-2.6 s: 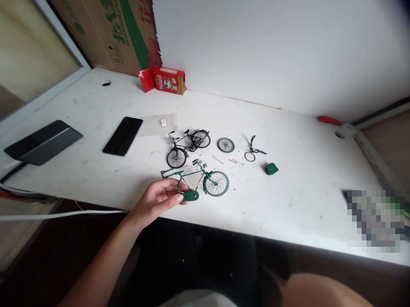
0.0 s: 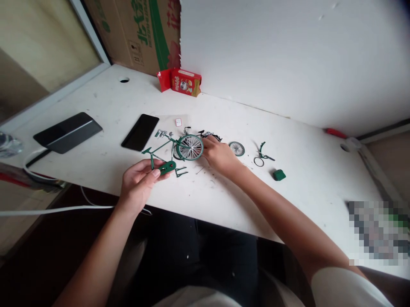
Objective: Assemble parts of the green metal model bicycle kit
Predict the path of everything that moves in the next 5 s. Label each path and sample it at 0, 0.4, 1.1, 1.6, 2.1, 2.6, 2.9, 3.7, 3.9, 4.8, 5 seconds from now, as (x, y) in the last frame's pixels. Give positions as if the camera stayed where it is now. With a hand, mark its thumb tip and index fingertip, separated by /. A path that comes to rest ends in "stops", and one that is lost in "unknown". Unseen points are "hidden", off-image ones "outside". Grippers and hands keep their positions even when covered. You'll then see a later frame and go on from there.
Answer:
green model bicycle frame with front wheel: (173, 149) (188, 159) (227, 183) (228, 183) (226, 182) (226, 182) (225, 182) (219, 177) stops
green chain guard: (166, 169) (178, 176) (211, 192) (208, 194) (208, 195) (210, 194) (211, 195) (211, 190) (209, 188) (200, 195) (200, 195)
small pedal crank with axle: hidden hidden (245, 168) (236, 184) (231, 185) (228, 184) (227, 187) (215, 188) stops
left hand: (161, 169)/(160, 163) (172, 178)/(172, 170) (215, 189)/(209, 184) (210, 196)/(206, 182) (207, 202)/(215, 191) (204, 197)/(211, 193) (201, 198)/(212, 193) (204, 192)/(210, 192) (203, 192)/(209, 192) (200, 151)/(201, 142) (201, 149)/(201, 147)
right hand: (203, 151)/(202, 157) (200, 151)/(198, 151) (247, 168)/(241, 163) (240, 188)/(237, 181) (236, 191)/(231, 183) (233, 188)/(227, 181) (230, 194)/(225, 186) (217, 195)/(213, 187) stops

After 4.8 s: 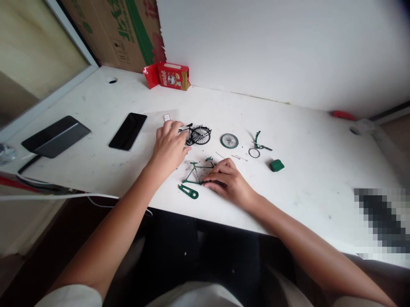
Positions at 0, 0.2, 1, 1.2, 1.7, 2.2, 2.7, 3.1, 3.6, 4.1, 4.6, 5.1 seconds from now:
green chain guard: (188, 191) (188, 191) (188, 191) (188, 191) (188, 191) (188, 191) (188, 191) (188, 191) (189, 192) (193, 195) (197, 198) (198, 184)
black model bicycle: (188, 136) (189, 136) (178, 140) (178, 142) (177, 141) (173, 128) (174, 143) (174, 143) (170, 145) stops
small pedal crank with axle: (203, 181) (203, 181) (205, 181) (206, 181) (215, 170) (220, 166) (229, 158) (233, 154) (234, 156) hidden hidden hidden
left hand: (189, 146)/(190, 137) (190, 144)/(190, 141) (175, 134)/(174, 142) (174, 140)/(171, 144) (176, 144)/(169, 142) (168, 137)/(169, 130) (166, 150)/(173, 145) (172, 154)/(175, 144) (183, 193)/(181, 191) (188, 194)/(193, 196) (194, 196)/(191, 201) (194, 188)/(199, 185)
right hand: (206, 188)/(202, 180) (206, 188)/(202, 181) (207, 190)/(203, 181) (208, 188)/(204, 180) (218, 175)/(215, 168) (222, 169)/(221, 164) (231, 162)/(230, 158) (236, 157)/(235, 152) (237, 155)/(236, 150) (200, 139)/(196, 137) (203, 134)/(198, 131) (208, 129)/(204, 131)

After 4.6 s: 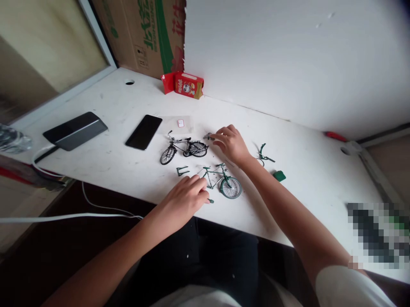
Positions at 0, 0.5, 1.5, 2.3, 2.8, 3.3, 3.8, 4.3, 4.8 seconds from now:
green chain guard: (209, 200) (213, 187) (224, 187) (212, 180) (216, 185) (216, 186) (219, 192) (221, 197) (222, 199)
small pedal crank with axle: hidden hidden (242, 166) (242, 166) (246, 172) (250, 179) (239, 199) (231, 201) (231, 205)
small metal pedal piece: hidden (215, 138) (227, 194) (259, 189) stops
left hand: (207, 199)/(203, 204) (209, 191)/(214, 188) (224, 188)/(224, 196) (214, 185)/(214, 187) (217, 189)/(216, 195) (216, 190)/(219, 189) (219, 194)/(222, 189) (225, 205)/(226, 198) (225, 205)/(225, 200)
right hand: (215, 141)/(210, 138) (218, 137)/(214, 138) (227, 193)/(229, 194) (262, 190)/(259, 189) (243, 167)/(237, 167) (252, 182)/(249, 180) (240, 205)/(237, 200) (233, 206)/(234, 202) (232, 211)/(235, 203)

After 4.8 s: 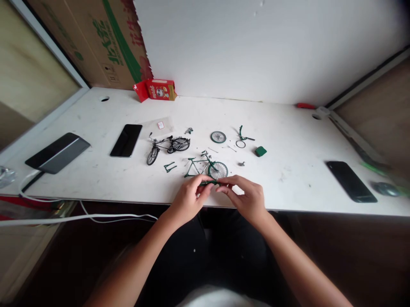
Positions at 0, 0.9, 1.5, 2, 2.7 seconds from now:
small metal pedal piece: (242, 163) (242, 164) (217, 184) (220, 183) (221, 181)
left hand: (212, 186)/(213, 182) (212, 177)/(205, 184) (214, 180)/(211, 182) (215, 184)/(214, 182) (216, 188)/(216, 183)
right hand: (220, 189)/(219, 180) (243, 165)/(239, 163) (219, 186)/(218, 186) (221, 185)/(220, 185) (221, 184)/(220, 183)

